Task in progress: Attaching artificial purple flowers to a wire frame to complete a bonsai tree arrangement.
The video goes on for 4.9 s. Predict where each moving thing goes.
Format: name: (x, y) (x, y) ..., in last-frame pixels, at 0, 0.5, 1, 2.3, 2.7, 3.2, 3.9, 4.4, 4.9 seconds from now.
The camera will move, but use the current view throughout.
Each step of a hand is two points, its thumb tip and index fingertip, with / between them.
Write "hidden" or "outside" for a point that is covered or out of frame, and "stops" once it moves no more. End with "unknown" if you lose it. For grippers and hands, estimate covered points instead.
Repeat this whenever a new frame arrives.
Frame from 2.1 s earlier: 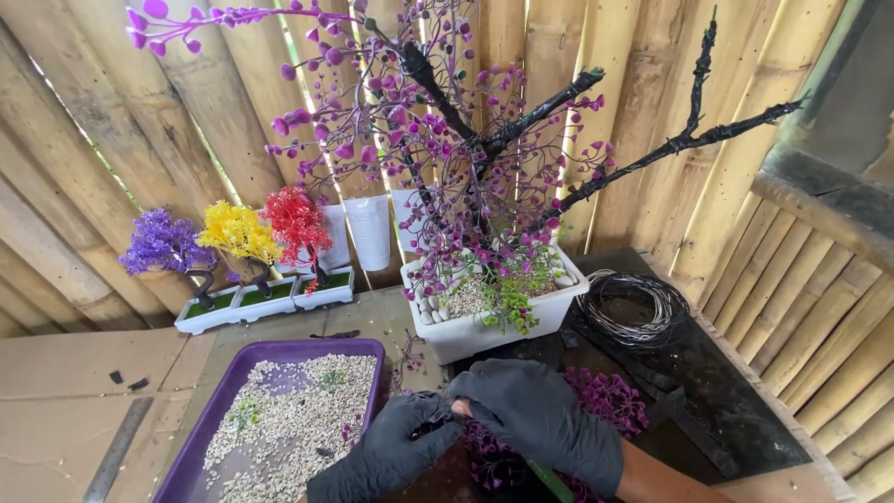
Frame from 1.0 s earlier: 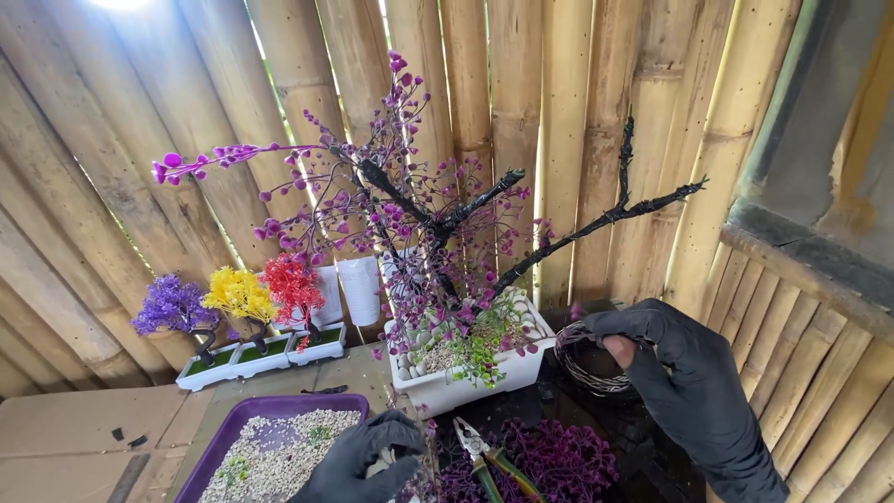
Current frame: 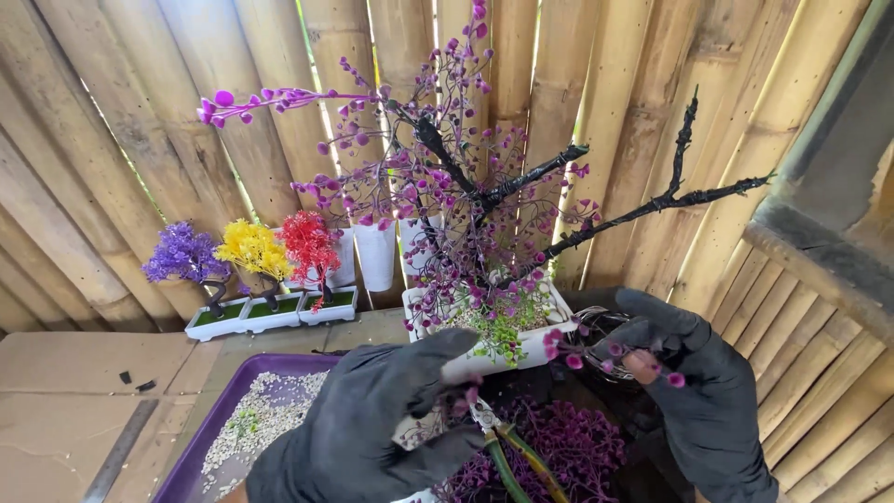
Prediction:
purple artificial flower sprig: (612, 356) (722, 325) (591, 37) (569, 118) (564, 119) (559, 126) (549, 124) (549, 128) (570, 178)
left hand: (481, 438)/(469, 347) (484, 278)/(470, 192) (485, 264)/(475, 194) (488, 261)/(487, 194) (491, 252)/(490, 189) (499, 254)/(497, 188) (501, 254)/(500, 188) (502, 260)/(500, 193) (459, 276)/(449, 211)
right hand: (622, 354)/(629, 300) (757, 298)/(727, 282) (564, 104)/(558, 98) (512, 138)/(506, 144) (507, 142)/(508, 152) (504, 155)/(503, 152) (496, 153)/(500, 164) (499, 154)/(500, 168) (573, 170)/(540, 145)

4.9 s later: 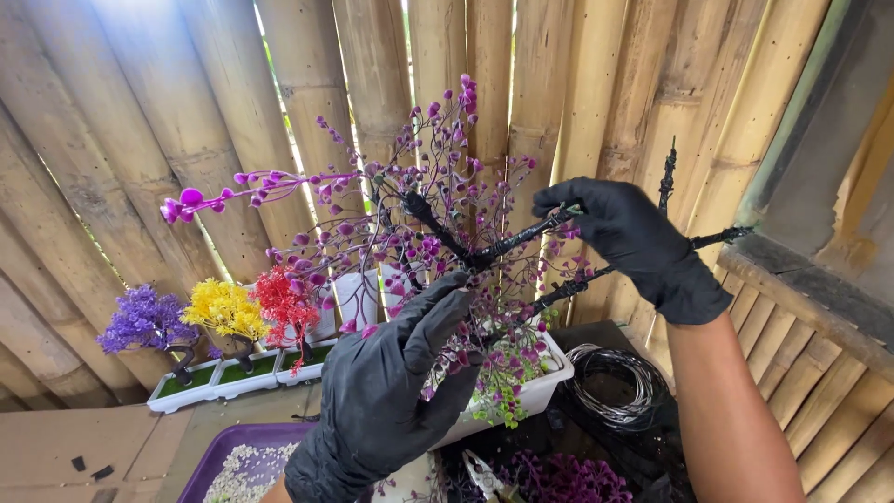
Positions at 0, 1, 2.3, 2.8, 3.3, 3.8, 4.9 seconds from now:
purple artificial flower sprig: (570, 235) (586, 334) (665, 418) (732, 445) (602, 221) (601, 219) (582, 216)
left hand: (473, 361)/(461, 296) (479, 479)/(469, 415) (543, 427)/(551, 392) (579, 469)/(573, 421) (447, 360)/(438, 299) (464, 343)/(448, 286) (462, 342)/(449, 293)
right hand: (572, 226)/(537, 203) (594, 401)/(618, 394) outside/(630, 305) (648, 390)/(635, 355) (524, 217)/(527, 217) (524, 212)/(531, 215) (516, 220)/(527, 231)

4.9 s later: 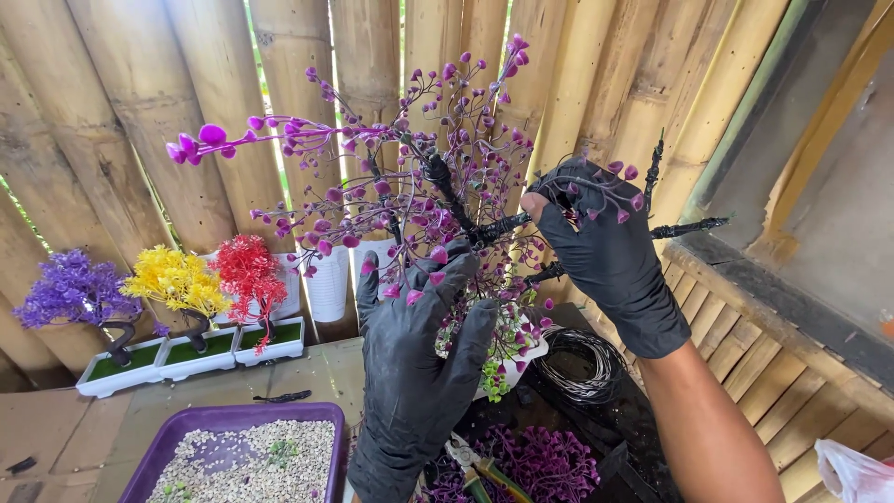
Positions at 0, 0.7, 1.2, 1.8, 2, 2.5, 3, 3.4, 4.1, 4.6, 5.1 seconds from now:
purple artificial flower sprig: (594, 193) (573, 190) stops
purple artificial flower sprig: hidden hidden hidden outside outside outside outside (531, 461) (579, 437) (731, 277) (634, 240)
left hand: (489, 311)/(474, 261) (473, 317)/(461, 275) (483, 408)/(471, 426) outside outside outside outside outside (577, 480)/(560, 458) (611, 375)/(587, 318) (567, 307)/(559, 221)
right hand: (531, 193)/(539, 205) (593, 252)/(609, 188) outside outside outside outside outside/(510, 495) (564, 488)/(549, 458) (581, 493)/(564, 456) (647, 305)/(653, 302) (577, 238)/(591, 228)

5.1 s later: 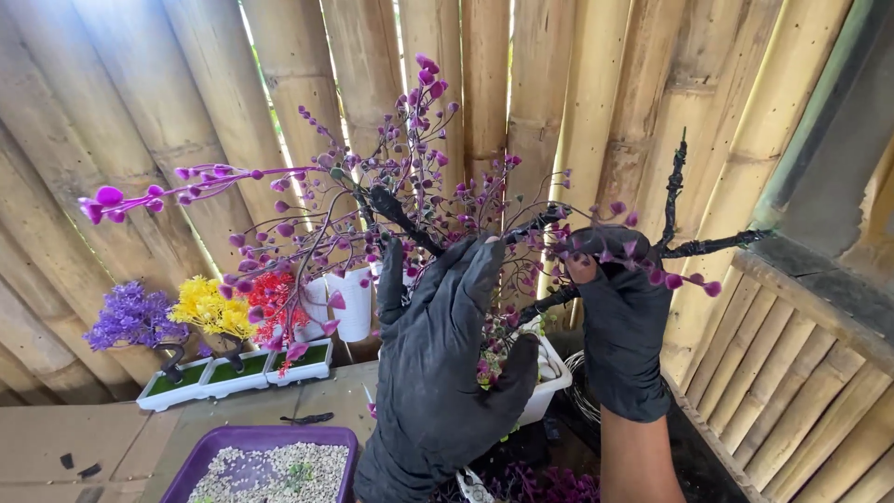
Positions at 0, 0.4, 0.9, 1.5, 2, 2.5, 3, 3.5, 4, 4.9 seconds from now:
purple artificial flower sprig: (643, 256) (632, 266) (621, 276) (605, 287) (618, 266) (616, 269) (619, 265) (634, 254) (621, 255) (621, 255)
left hand: (524, 341)/(497, 246) (537, 345)/(488, 253) (529, 338)/(487, 248) (528, 342)/(490, 253) (531, 344)/(492, 252) (536, 344)/(494, 254) (536, 347)/(494, 254) (534, 348)/(498, 262) (521, 393)/(493, 312) outside
right hand: (575, 255)/(588, 244) (587, 257)/(586, 251) (610, 275)/(597, 249) (553, 261)/(572, 240) (542, 248)/(564, 232) (534, 244)/(555, 236) (535, 247)/(554, 238) (536, 258)/(557, 241) (608, 290)/(651, 243) outside

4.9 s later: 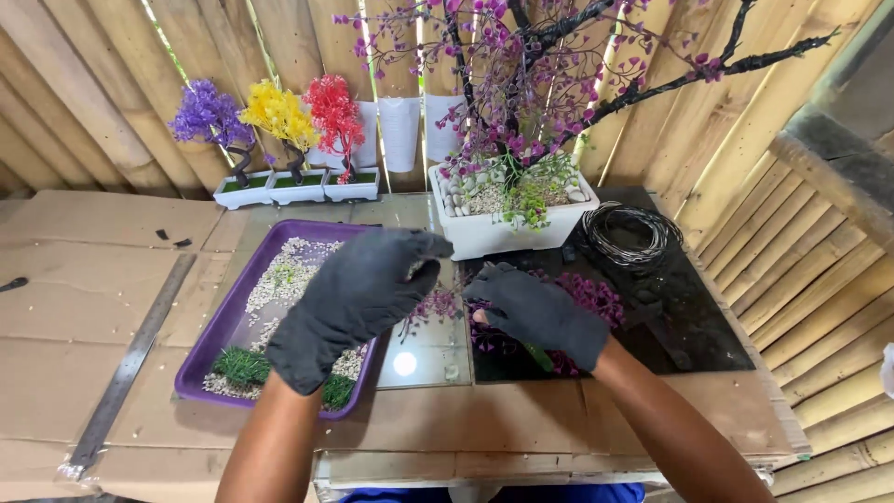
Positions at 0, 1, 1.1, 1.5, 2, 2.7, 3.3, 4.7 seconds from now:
purple artificial flower sprig: hidden (490, 272) (497, 272) (539, 257) (634, 217) outside outside outside
left hand: (442, 272)/(450, 253) (433, 325)/(432, 302) (472, 315)/(471, 282) (550, 264)/(554, 260) (637, 216)/(598, 218) (639, 46)/outside (610, 73)/(596, 5) (601, 87)/(588, 30)
right hand: (464, 313)/(463, 287) (524, 273)/(525, 268) (528, 273)/(525, 272) (550, 283)/(554, 279) (593, 274)/(594, 232) outside outside outside

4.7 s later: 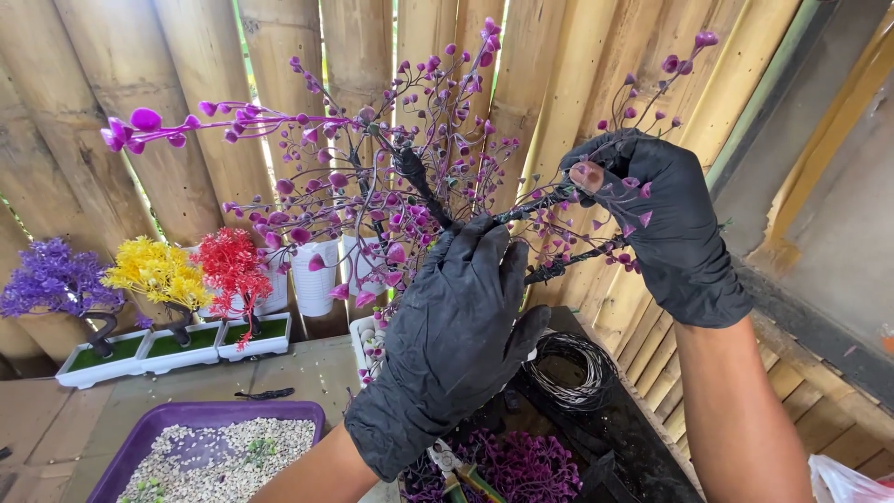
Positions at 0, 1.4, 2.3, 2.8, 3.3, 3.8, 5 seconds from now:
green and yellow handled pliers: (458, 472) (458, 472) (458, 472) (458, 472) (458, 472) (457, 476) (490, 474)
purple artificial flower sprig: (643, 126) (610, 134) (608, 152) (615, 221) hidden hidden hidden
left hand: (545, 305)/(522, 242) (544, 307)/(518, 244) (544, 333)/(517, 269) (429, 479)/(427, 415) outside (401, 472)/(418, 434) (383, 468)/(381, 473)
right hand: (575, 166)/(573, 160) (559, 173)/(564, 179) (618, 162)/(609, 158) outside/(545, 475) outside outside/(453, 447) outside

